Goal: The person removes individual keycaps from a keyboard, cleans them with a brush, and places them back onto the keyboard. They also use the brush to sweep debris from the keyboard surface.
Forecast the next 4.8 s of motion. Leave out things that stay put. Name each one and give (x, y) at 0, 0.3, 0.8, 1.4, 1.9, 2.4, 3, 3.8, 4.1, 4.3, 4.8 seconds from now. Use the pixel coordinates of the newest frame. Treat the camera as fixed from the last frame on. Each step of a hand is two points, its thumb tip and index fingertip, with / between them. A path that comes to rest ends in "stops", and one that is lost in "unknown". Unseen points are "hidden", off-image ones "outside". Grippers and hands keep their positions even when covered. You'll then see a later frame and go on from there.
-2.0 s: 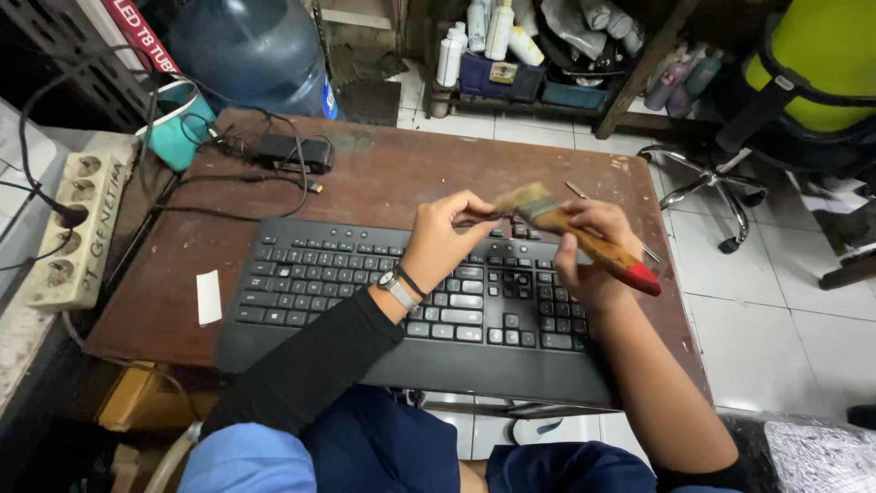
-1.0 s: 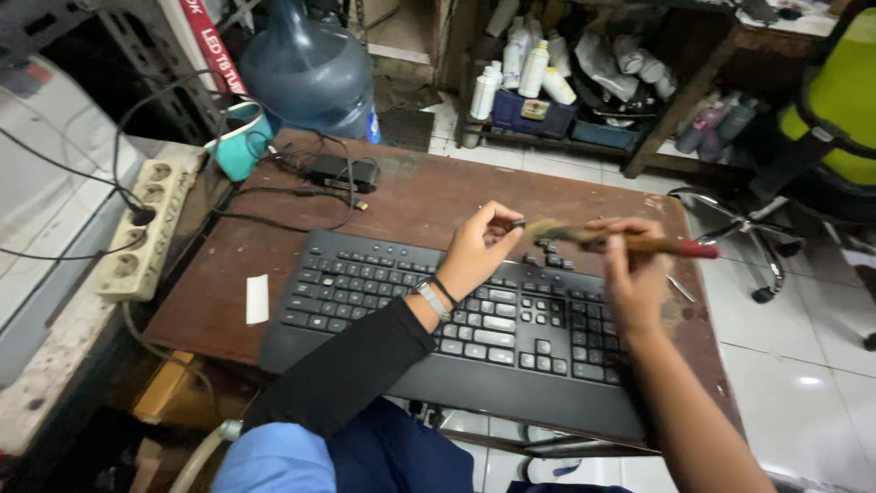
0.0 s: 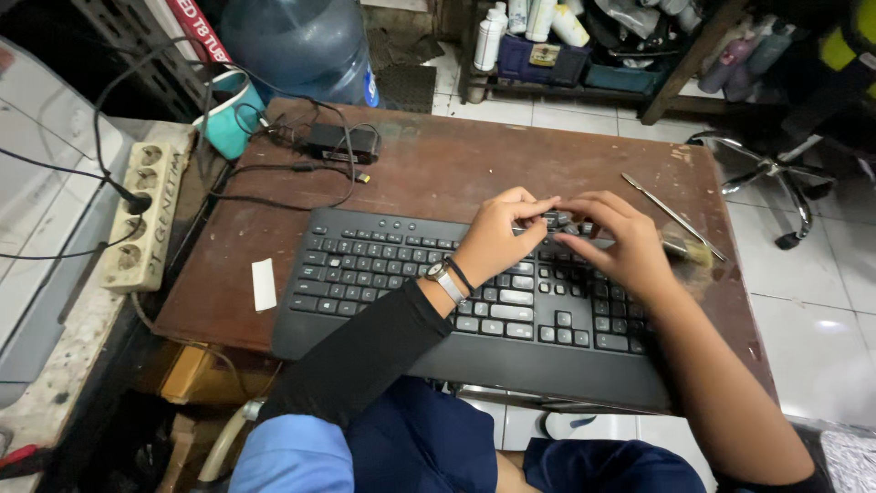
black keycap: (552, 212) (557, 216) (551, 214) (572, 259) (573, 259) (574, 265) (582, 273) stops
left hand: (543, 223)/(557, 198) (552, 227)/(565, 200) (557, 228)/(566, 184) (560, 269)/(561, 257) (563, 265)/(561, 260) (565, 261)/(563, 256) (564, 200)/(547, 186) (547, 199)/(545, 199) (537, 199)/(534, 204) (537, 196)/(532, 200) (585, 196)/(590, 175)
right hand: (558, 239)/(559, 209) (564, 241)/(565, 213) (580, 247)/(573, 226) (583, 279)/(580, 264) (584, 280)/(582, 265) (578, 282)/(578, 273) (600, 254)/(601, 243) (568, 219)/(569, 210) (565, 216)/(570, 208) (580, 200)/(585, 190) (629, 199)/(642, 155)

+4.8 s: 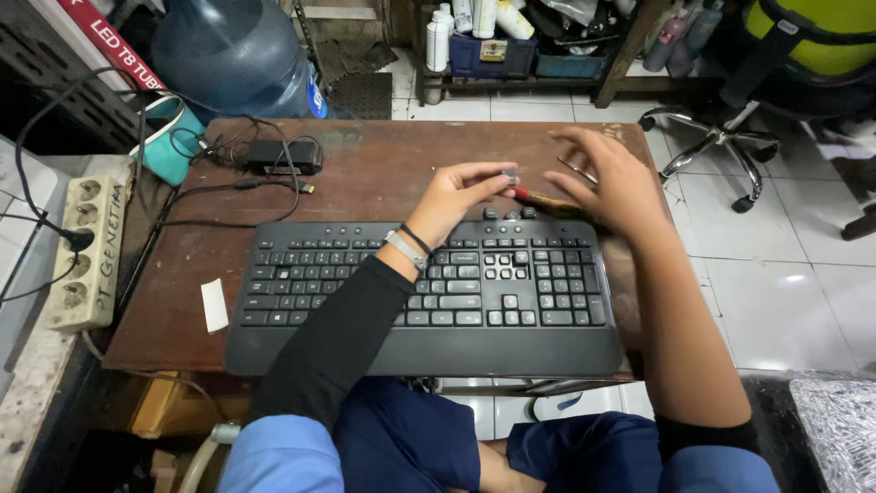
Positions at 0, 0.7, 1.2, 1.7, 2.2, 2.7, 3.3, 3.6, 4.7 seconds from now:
wooden paintbrush with red tip: (564, 207) (666, 130) (605, 170) (571, 175) (579, 171) (560, 193) (582, 180) (585, 166) (582, 187)
black keycap: (511, 175) (497, 173) (495, 172) (500, 183) (498, 178) (491, 181) (493, 178) (497, 177) (488, 174)
left hand: (508, 182)/(512, 162) (494, 179)/(497, 159) (494, 179)/(495, 160) (495, 184)/(497, 169) (496, 182)/(495, 165) (490, 186)/(497, 166) (491, 181)/(496, 164) (494, 181)/(495, 164) (481, 174)/(490, 155)
right hand: (549, 180)/(556, 138) (635, 126)/(688, 105) (580, 164)/(580, 161) (545, 176)/(551, 170) (587, 164)/(590, 161) (540, 202)/(547, 195) (562, 186)/(564, 180) (567, 174)/(570, 168) (560, 196)/(569, 181)

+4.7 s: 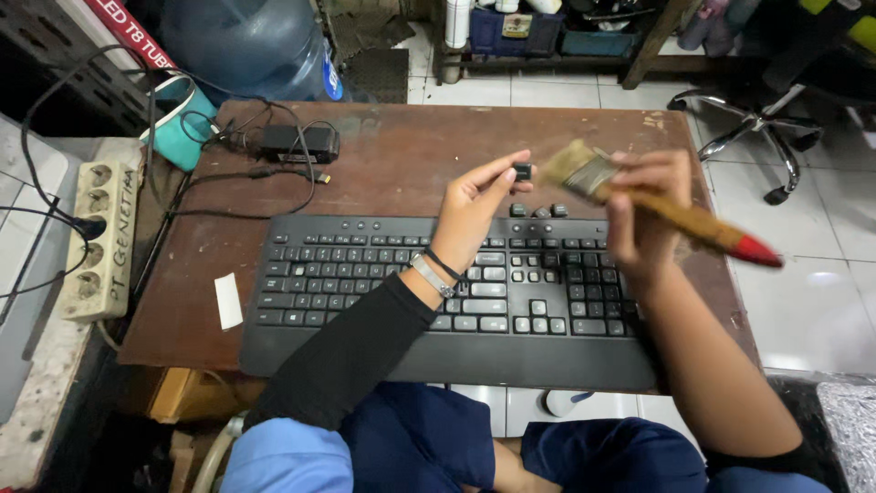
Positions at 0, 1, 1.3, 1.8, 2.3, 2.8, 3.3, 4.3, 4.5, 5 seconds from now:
wooden paintbrush with red tip: (654, 205) (644, 187) (643, 215) (643, 215) (643, 215) (643, 215) (643, 215) (715, 149) (721, 205) (667, 243)
black keycap: (521, 171) (510, 160) (528, 177) (544, 207) (533, 253) (531, 255) (537, 261) stops
black keycap: (513, 187) (513, 187) (513, 187) (513, 187) (513, 187) (513, 187) (513, 187) (524, 168) (537, 182) (539, 185)
left hand: (513, 171)/(524, 150) (500, 161)/(515, 146) (522, 176)/(528, 158) (533, 215)/(540, 191) (523, 267)/(525, 251) (523, 265)/(521, 257) (511, 217)/(515, 205) (531, 180)/(537, 156) (538, 191)/(550, 170) (537, 199)/(551, 174)
right hand: (606, 201)/(615, 182) (644, 208)/(642, 176) (575, 181)/(573, 156) (552, 217)/(555, 204) (549, 264)/(552, 258) (546, 267)/(557, 268) (579, 208)/(585, 204) (660, 169)/(693, 154) (628, 188)/(620, 183) (584, 223)/(586, 211)

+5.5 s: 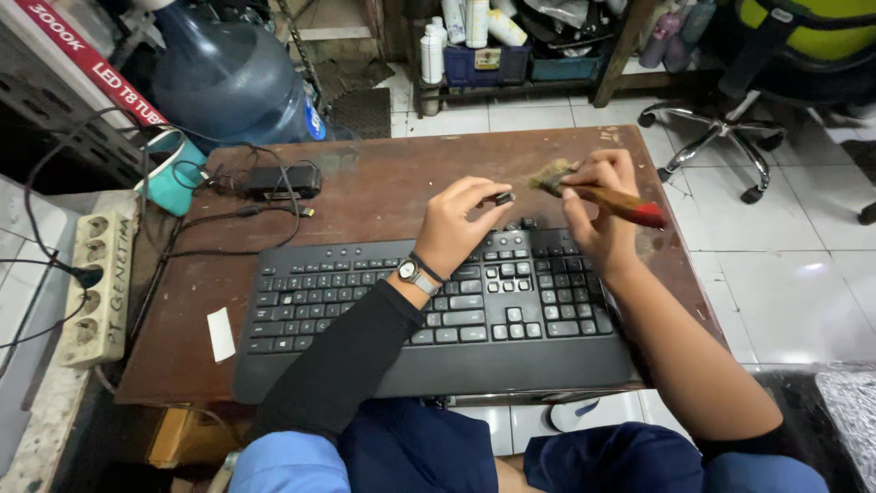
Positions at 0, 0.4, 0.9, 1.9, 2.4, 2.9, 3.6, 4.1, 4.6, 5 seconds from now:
wooden paintbrush with red tip: (600, 196) (613, 195) (583, 239) (642, 137) (576, 214) stops
black keycap: (502, 199) (502, 196) (504, 199) (508, 206) (496, 233) (490, 244) (490, 258) (489, 264) stops
left hand: (507, 203)/(510, 187) (506, 204)/(508, 185) (514, 216)/(512, 199) (511, 212)/(517, 193) (499, 244)/(495, 227) (492, 256)/(487, 241) (478, 266)/(482, 252) (477, 273)/(479, 264) stops
right hand: (568, 189)/(571, 183) (578, 189)/(577, 181) (545, 243)/(546, 226) (624, 162)/(648, 144) (550, 203)/(547, 185) (499, 254)/(495, 240) (498, 269)/(501, 253) (497, 276)/(499, 261) (503, 272)/(507, 270) (505, 269)/(505, 266)

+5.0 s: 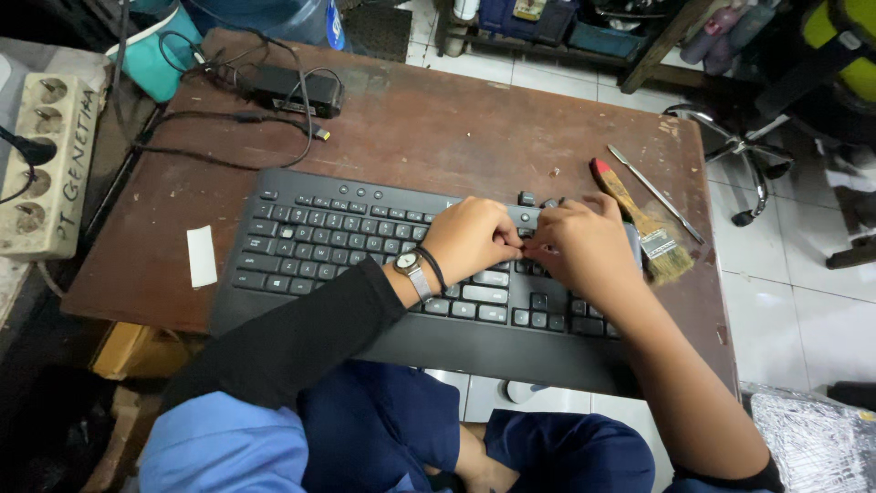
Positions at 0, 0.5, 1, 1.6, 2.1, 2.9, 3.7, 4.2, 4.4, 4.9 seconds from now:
wooden paintbrush with red tip: (639, 220) (639, 220) (639, 220) (642, 222) (772, 149) (695, 228) (661, 262) (633, 218) (653, 246) (635, 221)
black keycap: (569, 205) (569, 204) (548, 208) (535, 204) (533, 201) (545, 221) (533, 211) (526, 205) (529, 197) (551, 253)
left hand: (515, 254)/(514, 250) (512, 223)/(515, 218) (536, 230)/(544, 191) (537, 221)/(535, 197) (529, 215)/(543, 195) (547, 232)/(548, 210) (541, 229)/(536, 209) (537, 221)/(537, 196) (532, 215)/(526, 190) (552, 263)/(552, 243)
right hand: (538, 256)/(539, 253) (580, 214)/(576, 198) (550, 222)/(545, 204) (639, 194)/(666, 221) (756, 156)/(757, 145) (640, 203)/(668, 210) (606, 241)/(635, 254) (602, 202)/(630, 202) (604, 237)/(635, 227) (639, 218)/(642, 209)

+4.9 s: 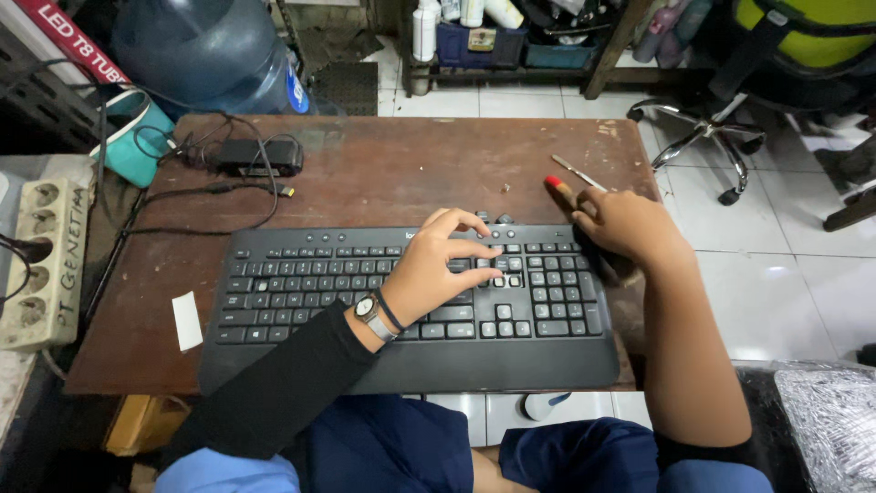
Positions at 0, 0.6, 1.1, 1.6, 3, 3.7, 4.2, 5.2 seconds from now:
wooden paintbrush with red tip: (586, 219) (604, 221) (604, 221) (604, 221) (604, 221) (604, 221) (602, 219) (619, 184)
black keycap: (500, 263) (496, 256) (510, 279) (511, 279) stops
black keycap: (483, 216) (483, 216) (483, 216) (483, 216) (483, 216) (472, 220) (463, 223) (467, 211)
left hand: (497, 272)/(494, 254) (496, 264)/(494, 246) (474, 233)/(473, 214) (479, 250)/(479, 239) (458, 249)/(448, 235) (510, 229)/(514, 217) (482, 235)/(488, 215) (476, 222)/(476, 197)
right hand: (583, 217)/(587, 207) (500, 269)/(499, 252) (519, 291)/(512, 278) (515, 291)/(507, 286) (589, 354)/(610, 313) (600, 359)/(617, 316) (621, 263)/(636, 236) (529, 184)/(564, 173)

